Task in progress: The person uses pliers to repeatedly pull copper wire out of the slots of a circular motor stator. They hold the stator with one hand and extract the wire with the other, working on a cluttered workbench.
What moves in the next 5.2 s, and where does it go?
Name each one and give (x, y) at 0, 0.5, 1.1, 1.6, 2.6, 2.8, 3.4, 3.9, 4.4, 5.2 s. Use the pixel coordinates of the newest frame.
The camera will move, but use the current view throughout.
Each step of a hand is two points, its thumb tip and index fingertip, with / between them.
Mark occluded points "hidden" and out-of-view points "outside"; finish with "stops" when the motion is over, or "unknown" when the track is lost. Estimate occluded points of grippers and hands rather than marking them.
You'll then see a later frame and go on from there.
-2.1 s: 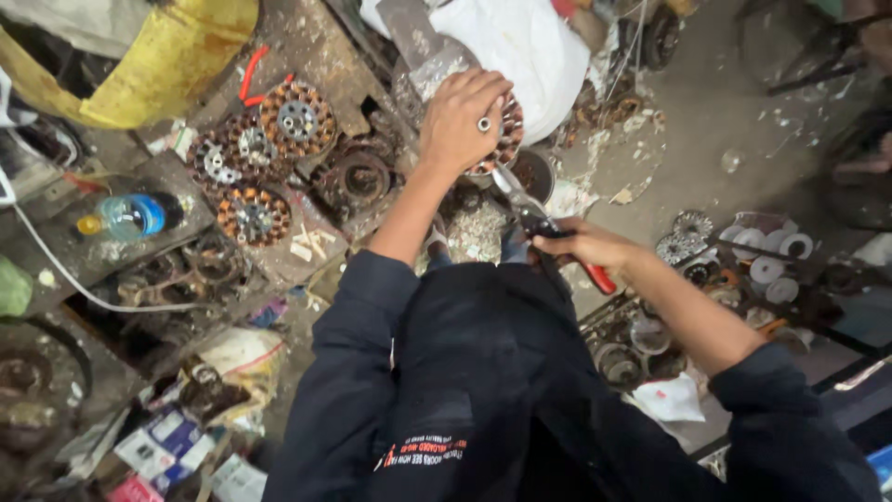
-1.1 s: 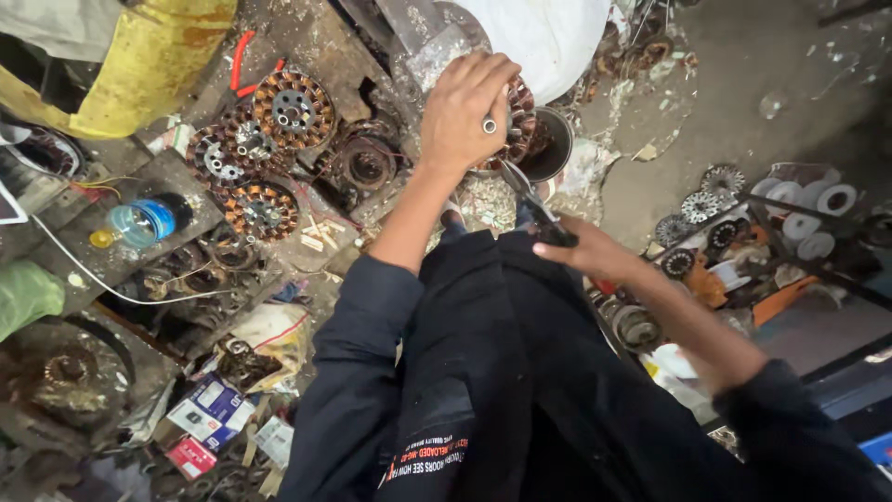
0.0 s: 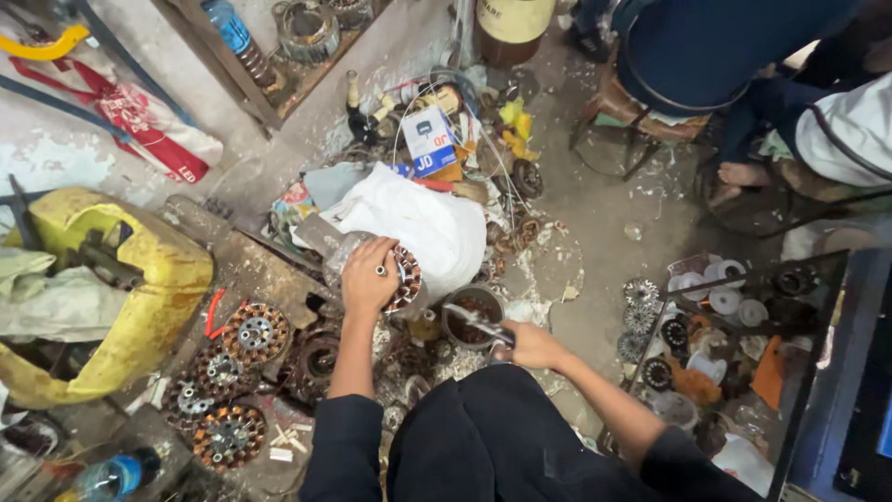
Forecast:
pliers with red and black handles: (486, 328) (565, 346) (466, 344) (457, 342) (431, 324) (442, 331) (438, 339) (437, 334) (452, 333) (442, 325)
left hand: (389, 253)/(393, 240) (385, 254)/(390, 242) (380, 262)/(383, 246) (381, 259)/(383, 246) (387, 263)/(386, 242) (382, 264)/(381, 245) (381, 268)/(380, 257) (381, 270)/(380, 253) (376, 268)/(379, 246) (371, 261)/(374, 247)
right hand: (503, 356)/(503, 331) (560, 333)/(556, 336) (470, 366)/(466, 354) (463, 361)/(460, 366) (431, 352)/(441, 354) (441, 357)/(439, 356) (435, 359)/(435, 352) (428, 348)/(438, 337) (450, 356)/(448, 342) (441, 338)/(447, 340)

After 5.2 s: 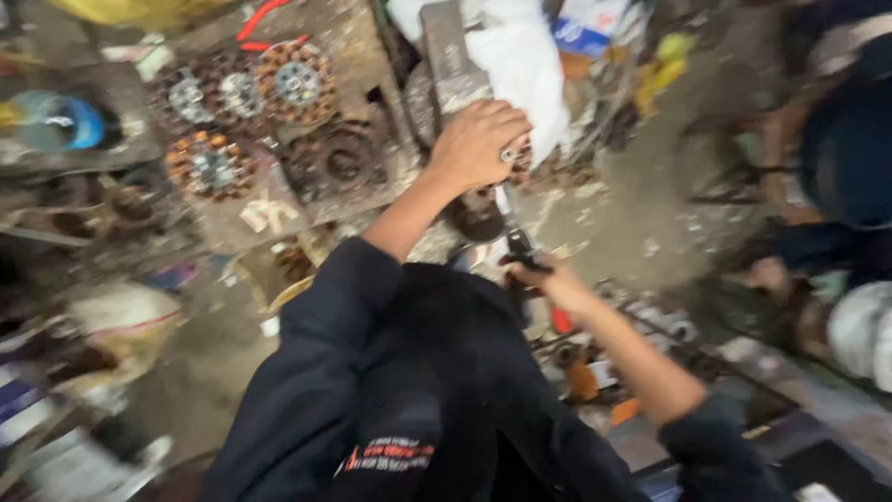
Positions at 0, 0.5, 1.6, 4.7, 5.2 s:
copper-wound motor stator: (499, 156) (494, 172) (499, 189) hidden (471, 148)
pliers with red and black handles: (520, 250) (514, 255) (531, 272) outside (583, 460)
left hand: (509, 136)/(522, 123) (509, 150)/(522, 138) (516, 170)/(527, 160) unknown
right hand: (514, 261)/(511, 265) (501, 281)/(511, 280) (513, 289)/(518, 286) outside (577, 459)/(587, 439)

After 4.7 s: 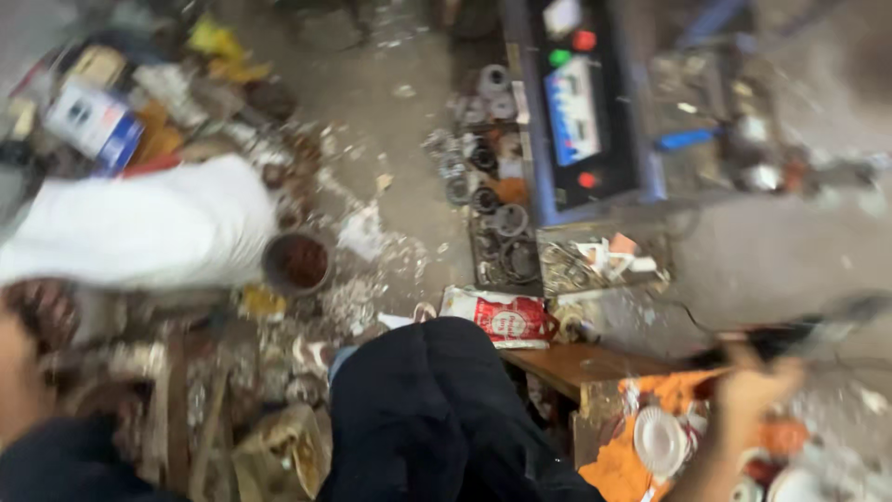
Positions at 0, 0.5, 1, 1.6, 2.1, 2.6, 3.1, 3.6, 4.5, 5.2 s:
copper-wound motor stator: hidden (61, 318) (34, 323) (33, 331) (38, 330) (40, 330) (27, 339) (37, 337) stops
pliers with red and black handles: (780, 337) (408, 279) (217, 311) (171, 337) (161, 335) (164, 332) (166, 329) (184, 322) (190, 328) (308, 242)
right hand: (730, 336)/(756, 335) (405, 285)/(396, 267) (226, 338)/(218, 321) (177, 351)/(182, 353) (168, 348)/(176, 351) (173, 340)/(179, 345) (174, 336)/(188, 340) (196, 339)/(205, 337) (194, 347)/(198, 339) (297, 257)/(294, 247)

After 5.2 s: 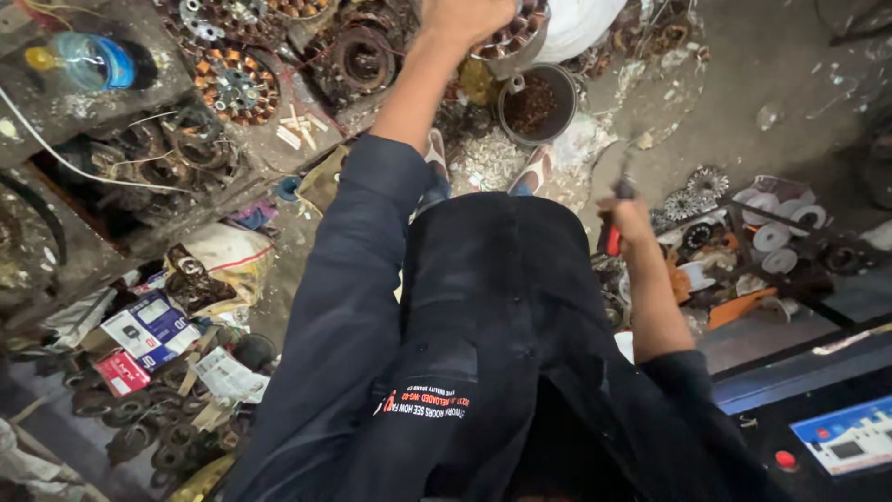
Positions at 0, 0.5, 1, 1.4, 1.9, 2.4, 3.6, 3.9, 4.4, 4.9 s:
copper-wound motor stator: (489, 30) (494, 36) (506, 28) (508, 28) (508, 43) (519, 54) (500, 62) (502, 58) (502, 58) (517, 49)
pliers with red and black handles: (620, 202) (626, 217) (567, 145) (567, 126) (574, 130) (566, 147) (552, 136) (587, 191) (644, 248) (608, 190)
right hand: (599, 197)/(605, 185) (600, 232)/(606, 225) (560, 179)/(570, 142) (575, 153)/(574, 153) (572, 150)/(572, 158) (561, 166)/(577, 166) (550, 171)/(563, 162) (584, 220)/(596, 208) (623, 244)/(622, 244) (588, 210)/(582, 190)

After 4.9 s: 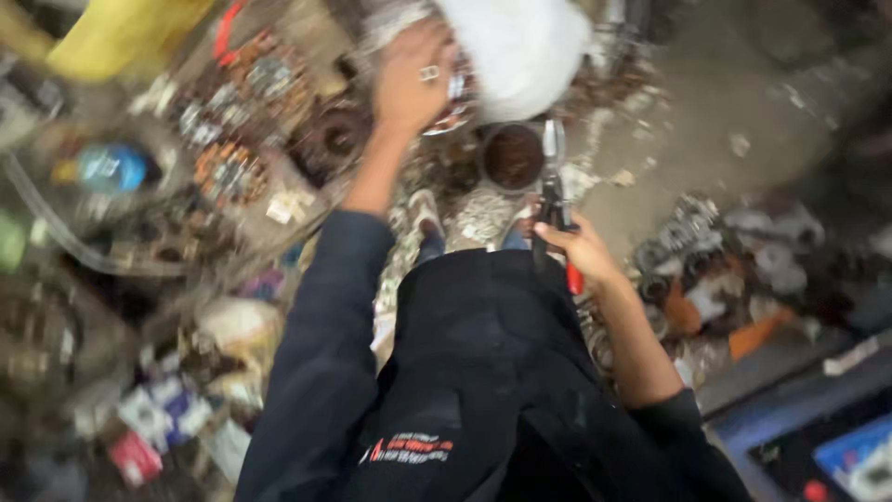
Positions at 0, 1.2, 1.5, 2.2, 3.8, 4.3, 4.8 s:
copper-wound motor stator: (436, 91) (440, 96) (440, 104) (443, 91) hidden hidden (458, 53)
pliers with red and black handles: (553, 204) (497, 187) (488, 196) (494, 185) hidden hidden (500, 239)
left hand: (444, 52)/(443, 32) (438, 59)/(440, 43) (435, 62)/(439, 45) (437, 53)/(439, 38) (599, 304)/(590, 280) unknown
right hand: (536, 225)/(531, 208) (488, 208)/(483, 207) (477, 213)/(480, 210) (483, 208)/(489, 196) outside outside outside

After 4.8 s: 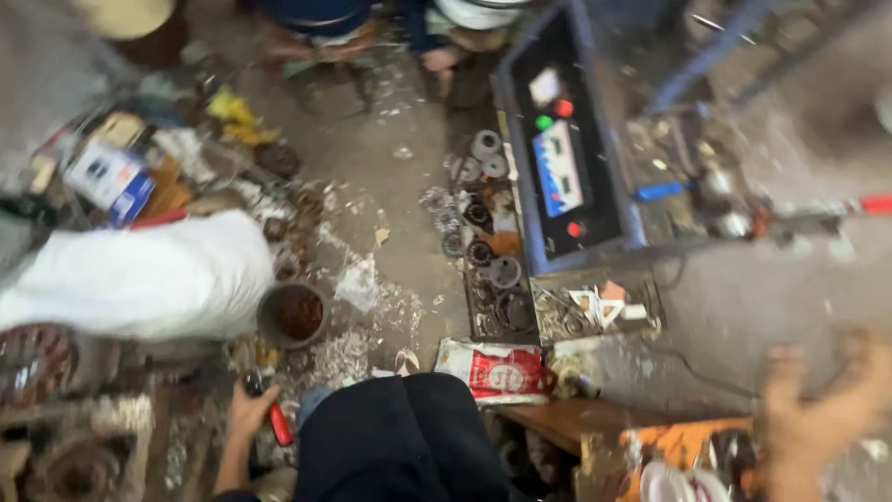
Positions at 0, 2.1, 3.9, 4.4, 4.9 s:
copper-wound motor stator: (33, 363) hidden hidden (105, 334) (83, 331)
pliers with red and black handles: (265, 400) (169, 333) (200, 316) (208, 324) (215, 308)
right hand: (774, 338)/(844, 324) (183, 350)/(186, 342) (214, 329)/(222, 328) (217, 344)/(222, 337) (226, 322)/(229, 306)

